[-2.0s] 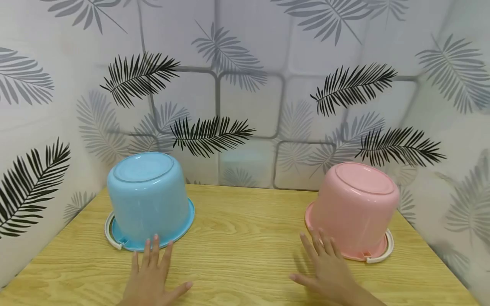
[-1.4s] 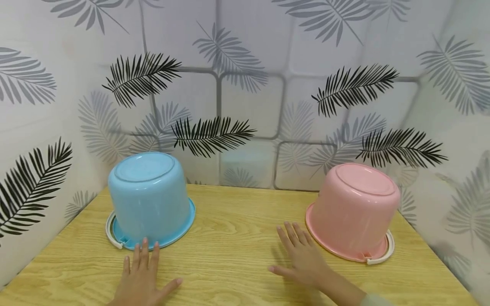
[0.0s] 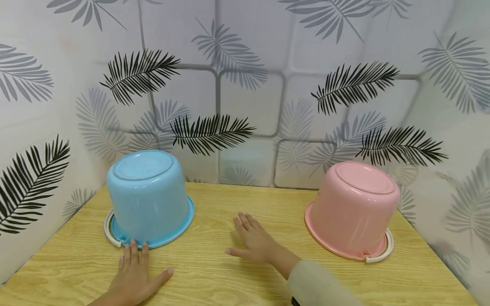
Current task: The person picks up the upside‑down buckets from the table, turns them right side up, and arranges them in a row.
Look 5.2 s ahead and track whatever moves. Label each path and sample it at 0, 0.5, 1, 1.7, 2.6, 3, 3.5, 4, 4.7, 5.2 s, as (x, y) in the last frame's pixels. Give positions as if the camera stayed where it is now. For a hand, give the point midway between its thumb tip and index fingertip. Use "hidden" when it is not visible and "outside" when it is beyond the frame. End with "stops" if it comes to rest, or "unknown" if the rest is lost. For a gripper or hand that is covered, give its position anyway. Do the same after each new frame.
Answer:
blue plastic bucket: (149, 201) (149, 201) (152, 201) (159, 204) (177, 205) (183, 205) (190, 205) (194, 205) (199, 207) (204, 210)
left hand: (167, 248) (166, 249) (168, 251) (173, 255) (184, 258) (184, 255) stops
right hand: (233, 226) (219, 223) unknown

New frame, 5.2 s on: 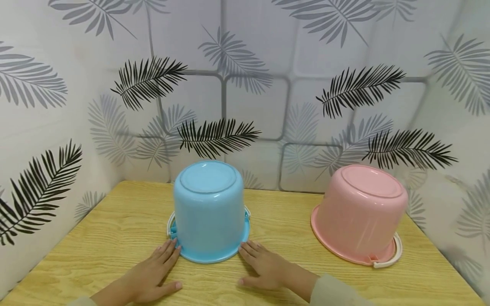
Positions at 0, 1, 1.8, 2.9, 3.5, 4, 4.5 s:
blue plastic bucket: (210, 212) (220, 219) (221, 220) (221, 222) (222, 225) (223, 214) (224, 191)
left hand: (188, 255) (193, 259) (191, 238) (196, 236) (196, 240) (192, 231) (193, 217)

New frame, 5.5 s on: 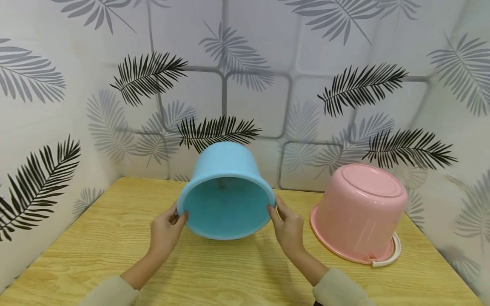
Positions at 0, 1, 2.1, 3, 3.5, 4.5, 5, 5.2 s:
blue plastic bucket: (227, 192) (230, 186) (227, 198) (221, 196) (217, 191) stops
left hand: (191, 201) (189, 182) (189, 178) (186, 170) (183, 166) (219, 183) (250, 221) (256, 237)
right hand: (269, 195) (274, 187) (267, 188) (258, 180) (252, 176) (263, 210) (291, 235) (301, 242)

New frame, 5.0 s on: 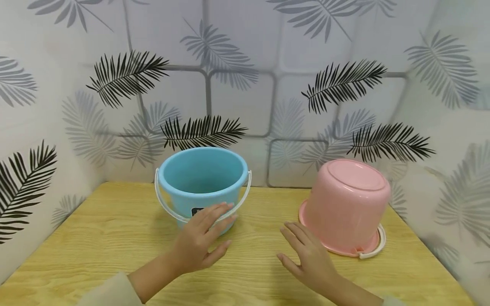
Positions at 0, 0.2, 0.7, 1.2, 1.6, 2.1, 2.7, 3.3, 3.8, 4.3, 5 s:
pink plastic bucket: (346, 207) (346, 207) (346, 207) (346, 207) (346, 207) (346, 207) (346, 207) (346, 207) (341, 211) (336, 213) (326, 211)
left hand: (236, 222) (242, 237) (244, 256) (249, 251) (257, 239) (271, 235) (281, 229) (297, 235) (301, 237) unknown
right hand: (278, 233) (288, 239) (310, 248) (323, 250) (327, 252) (329, 251) (330, 251) (330, 253) (329, 257) stops

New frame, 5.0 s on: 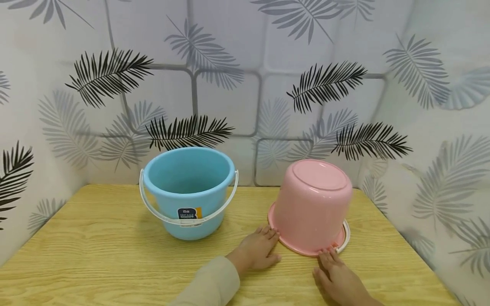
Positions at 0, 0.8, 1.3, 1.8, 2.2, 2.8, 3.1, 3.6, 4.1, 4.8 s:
pink plastic bucket: (311, 208) (302, 206) (299, 206) (298, 208) (297, 208) (298, 210) (297, 212) (297, 214) (295, 218) (295, 219)
left hand: (279, 238) (279, 247) (282, 254) (275, 250) unknown
right hand: (312, 252) (315, 244) (317, 241) (315, 242) (310, 249) (315, 251) (316, 251) (315, 253) (315, 257) (325, 244)

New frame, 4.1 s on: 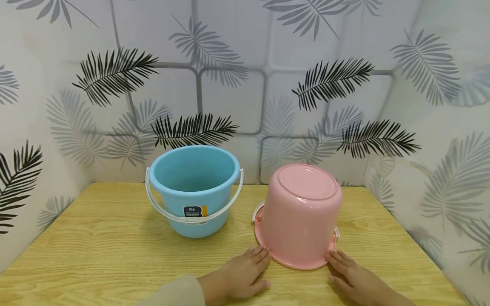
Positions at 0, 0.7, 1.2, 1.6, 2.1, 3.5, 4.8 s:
pink plastic bucket: (300, 217) (300, 217) (301, 217) (301, 218) (300, 225) (306, 192) (308, 200)
right hand: (321, 256) (330, 242) (321, 238) (320, 238) (320, 246) (337, 220) (347, 200)

